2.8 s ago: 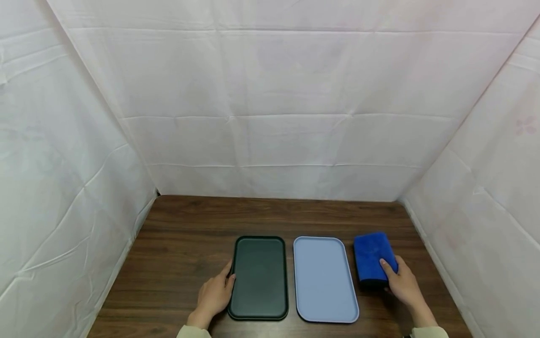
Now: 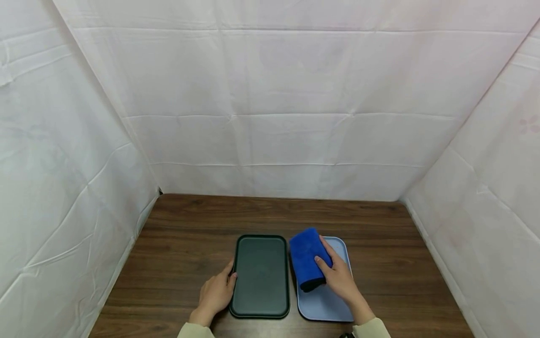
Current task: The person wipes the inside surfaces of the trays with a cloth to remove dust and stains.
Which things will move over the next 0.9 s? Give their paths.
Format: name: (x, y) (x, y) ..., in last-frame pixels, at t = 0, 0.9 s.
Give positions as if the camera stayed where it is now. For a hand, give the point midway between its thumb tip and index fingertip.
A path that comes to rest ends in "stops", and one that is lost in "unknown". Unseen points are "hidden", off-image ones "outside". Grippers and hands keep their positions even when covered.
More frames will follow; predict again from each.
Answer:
blue cloth: (310, 258) (291, 253)
right hand: (318, 243) (300, 238)

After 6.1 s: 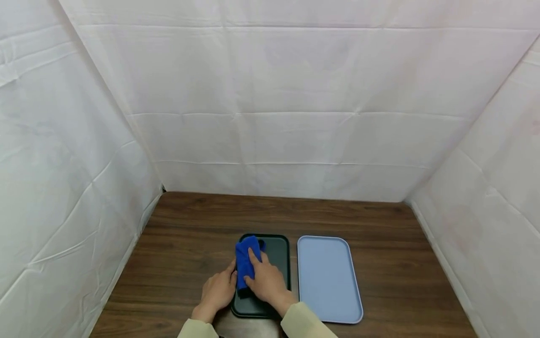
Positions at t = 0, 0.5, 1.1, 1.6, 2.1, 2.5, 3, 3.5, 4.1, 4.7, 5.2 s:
blue cloth: (249, 265) (248, 270) (247, 275) (248, 279) (249, 280) (255, 281) (262, 281) (268, 281) (275, 282) (276, 279) (277, 273)
right hand: (250, 259) (249, 265) (247, 270) (247, 275) (251, 278) (256, 278) (263, 278) (270, 278) (277, 278) (279, 276) (280, 268)

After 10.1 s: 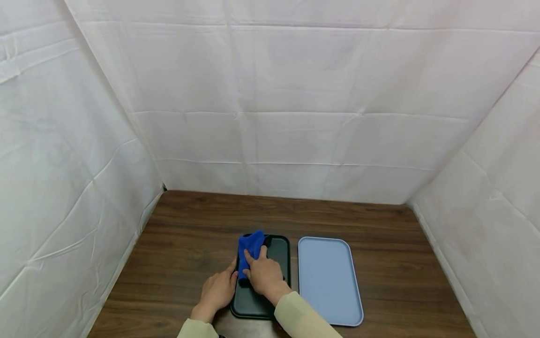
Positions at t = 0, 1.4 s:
blue cloth: (251, 258) (249, 270)
right hand: (248, 256) (244, 271)

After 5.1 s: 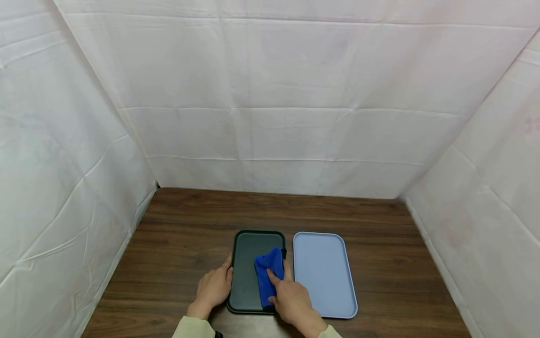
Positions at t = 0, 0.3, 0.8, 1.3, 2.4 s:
blue cloth: (270, 278) (269, 277) (269, 274) (269, 267) (270, 252)
right hand: (269, 279) (269, 278) (269, 275) (270, 266) (270, 251)

